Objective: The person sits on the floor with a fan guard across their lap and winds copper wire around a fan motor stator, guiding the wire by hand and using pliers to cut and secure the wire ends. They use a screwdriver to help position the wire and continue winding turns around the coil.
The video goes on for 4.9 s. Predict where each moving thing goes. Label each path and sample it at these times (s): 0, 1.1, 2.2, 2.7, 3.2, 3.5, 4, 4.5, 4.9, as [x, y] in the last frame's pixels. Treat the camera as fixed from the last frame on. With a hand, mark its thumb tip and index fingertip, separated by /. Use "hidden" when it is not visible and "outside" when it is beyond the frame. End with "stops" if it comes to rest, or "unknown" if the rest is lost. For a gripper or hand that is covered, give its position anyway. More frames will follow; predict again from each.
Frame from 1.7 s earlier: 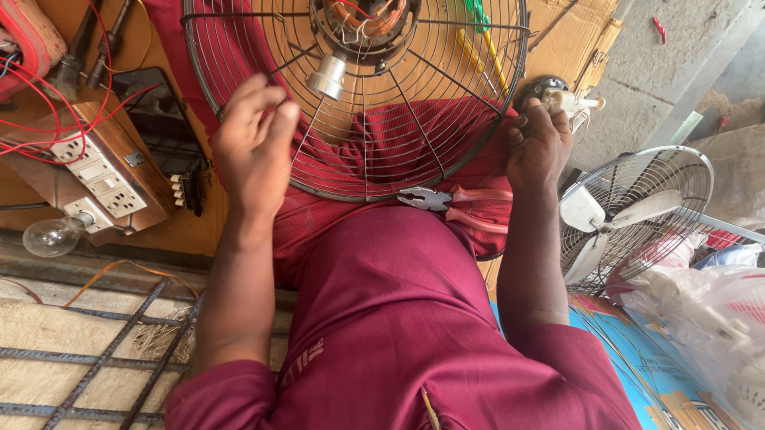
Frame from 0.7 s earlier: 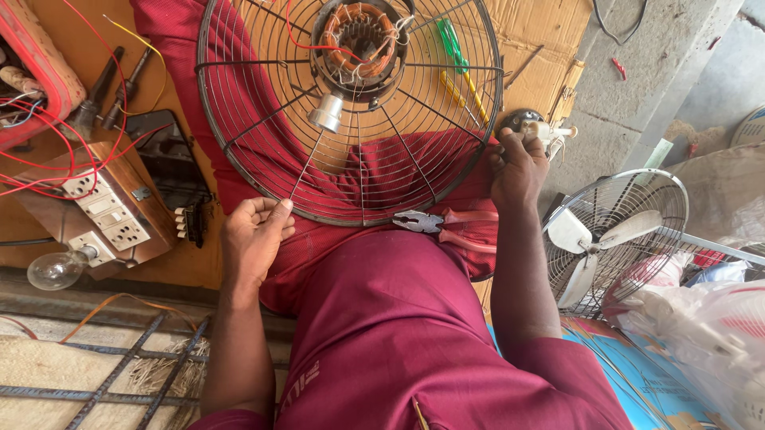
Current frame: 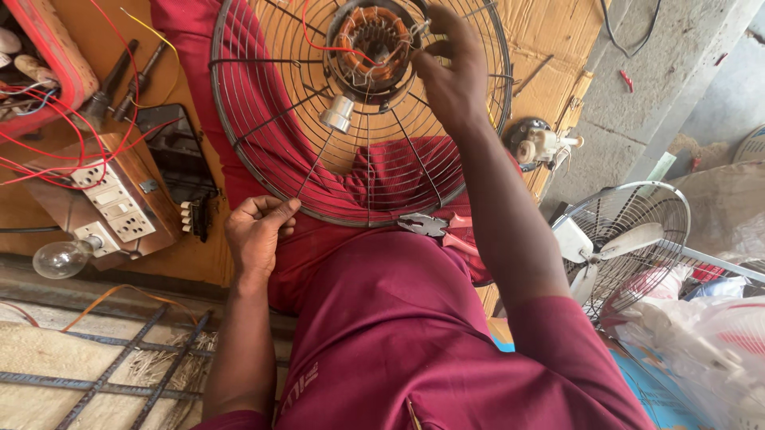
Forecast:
right hand: [413, 49]/[426, 6] [511, 19]/[520, 10] [411, 34]/[411, 38] [427, 50]/[422, 39] [436, 1]/outside [405, 19]/[400, 10] [406, 27]/[404, 6] [431, 48]/[423, 51] [408, 34]/[408, 10]

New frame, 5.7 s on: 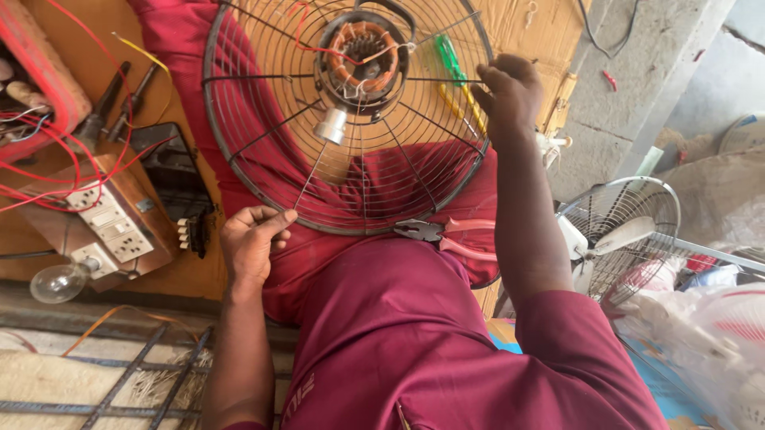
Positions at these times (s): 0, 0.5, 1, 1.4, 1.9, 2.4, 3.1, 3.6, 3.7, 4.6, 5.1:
small yellow-handled screwdriver: [454, 107] [454, 107] [471, 104] [464, 106] [455, 109] [467, 100] [523, 105] [562, 103] [506, 87] [427, 86] [430, 84]
right hand: [488, 60]/[500, 44] [503, 55]/[454, 75] [503, 67]/[474, 82] [516, 74]/[487, 86] [507, 45]/[451, 81] [536, 46]/[470, 68] [580, 88]/[528, 89] [567, 100]/[572, 69] [509, 94]/[510, 68] [423, 95]/[423, 76] [426, 93]/[425, 73]

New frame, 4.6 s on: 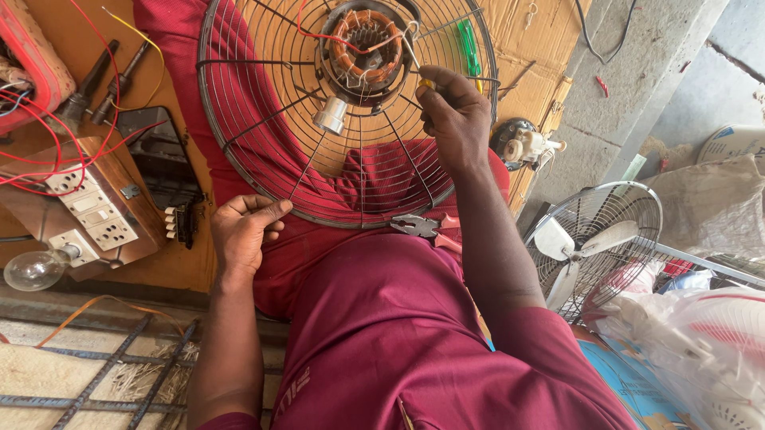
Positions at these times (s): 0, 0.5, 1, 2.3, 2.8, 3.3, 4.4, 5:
small yellow-handled screwdriver: [426, 81] [429, 79] [423, 75] [436, 51] [451, 47] [433, 72] [424, 47] [468, 46]
right hand: [422, 90]/[423, 71] [425, 88]/[425, 68] [420, 83]/[422, 65] [438, 57]/[439, 34] [455, 61]/[457, 39] [428, 79]/[428, 57] [424, 53]/[425, 29] [449, 15]/[467, 10]

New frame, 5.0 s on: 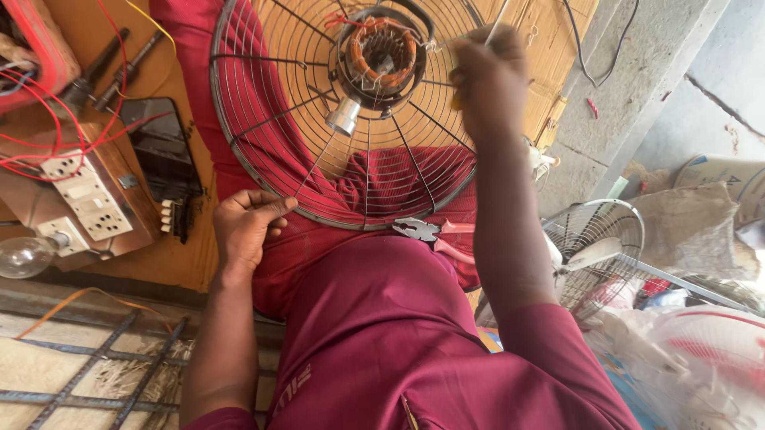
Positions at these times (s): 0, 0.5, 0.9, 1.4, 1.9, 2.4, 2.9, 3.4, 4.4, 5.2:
black wire fan guard with motor stator: [356, 79] [319, 93] [306, 87] [305, 83] [306, 85] [316, 86] [294, 71] [299, 88] [364, 46] [362, 47]
small yellow-handled screwdriver: [476, 62] [386, 29] [397, 26] [412, 46] [414, 64] [424, 61] [414, 59] [404, 51] [388, 118] [391, 121]
red motor lead wire: [335, 21] outside outside outside [511, 26] [538, 37] [522, 42] [504, 13] [421, 107] [377, 112]
left hand: [289, 199]/[276, 200] [245, 202]/[235, 205] [242, 185]/[234, 190] [255, 191]/[258, 205] [248, 192]/[258, 195] [236, 167]/[246, 175] [215, 138]/[229, 153] [183, 114]/[207, 132] [288, 63]/[299, 66] [363, 45]/[371, 50]
right hand: [459, 31]/[476, 29] [366, 9]/outside [373, 6]/outside [388, 12]/[388, 2] [406, 16]/[407, 0] [418, 5]/outside [404, 5]/outside [378, 8]/outside [356, 112]/[358, 103] [371, 133]/[375, 113]

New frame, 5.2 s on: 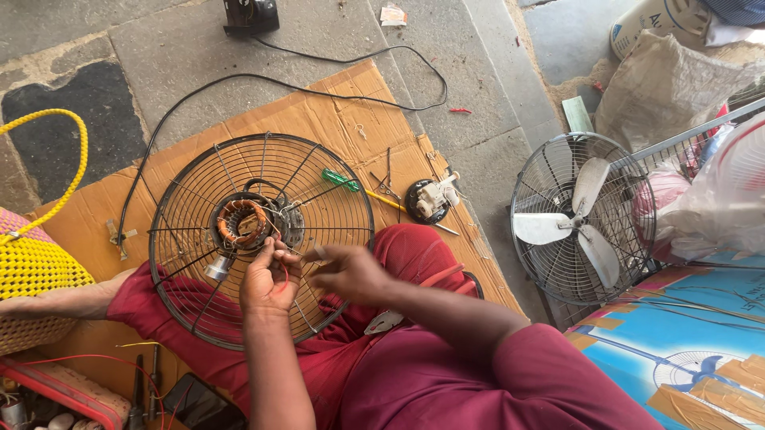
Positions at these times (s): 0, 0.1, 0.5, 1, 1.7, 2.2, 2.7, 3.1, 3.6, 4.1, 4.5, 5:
red-handled pliers: [404, 311] [404, 311] [404, 311] [404, 311] [410, 309] [418, 275] [386, 207] [278, 255] [231, 268] [235, 267] [241, 267] [247, 265]
small yellow-handled screwdriver: [320, 257] [352, 246] [396, 203] hidden hidden hidden hidden hidden hidden hidden hidden hidden
red motor lead wire: [285, 275] [283, 281] [290, 284] [276, 294] [272, 291] [263, 286] [264, 285] [271, 271] [262, 274] [261, 276] [261, 296] [262, 299]
left hand: [268, 232]/[276, 229] [269, 235]/[277, 230] [280, 244]/[276, 228] [256, 232]/[256, 230] [245, 240]/[249, 238] [235, 233]/[240, 234] [230, 225]/[235, 223] [235, 210]/[244, 216] [236, 209]/[243, 212] [240, 213]/[246, 216] stops
right hand: [314, 277]/[307, 261] [344, 251]/[339, 232] [384, 213]/[382, 201] [395, 224]/[398, 220] [427, 320]/[450, 315] [450, 310]/[443, 311] [399, 254]/[398, 256] [378, 274]/[362, 267] [338, 285]/[315, 277] [337, 286]/[321, 277] [335, 286]/[316, 277] [332, 292]/[329, 283]

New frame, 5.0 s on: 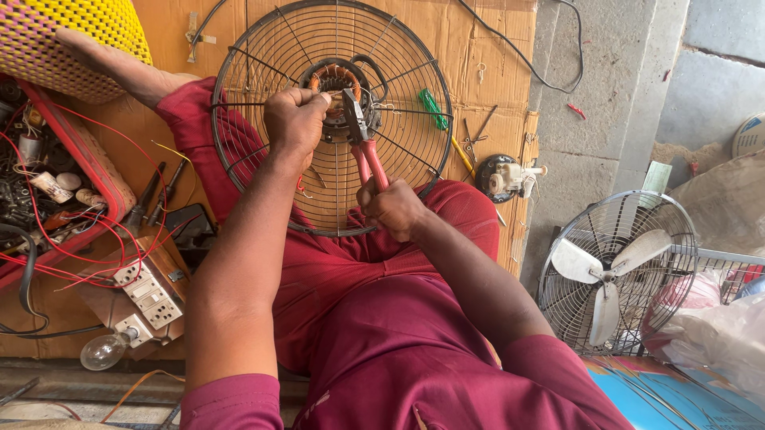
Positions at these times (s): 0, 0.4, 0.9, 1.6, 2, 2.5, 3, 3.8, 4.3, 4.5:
red-handled pliers: [363, 142] [361, 141] [364, 141] [363, 139] [356, 144] [364, 140] [360, 143] [358, 157] [430, 222] [448, 223]
left hand: [327, 94]/[327, 99] [328, 97]/[328, 98] [328, 100]/[327, 100] [331, 94]/[330, 96] [326, 97]/[325, 101] [331, 97]/[329, 101] [327, 100]/[323, 103] [275, 121]/[277, 116] [326, 128]/[311, 110] [335, 125]/[322, 112]
right hand: [365, 214]/[366, 203] [372, 208]/[359, 196] [371, 209]/[366, 200] [373, 201]/[367, 199] [369, 205]/[359, 199] [379, 202]/[372, 199] [379, 203]/[371, 201] [376, 222]/[367, 213] [459, 278]/[447, 272] [470, 287]/[457, 279]

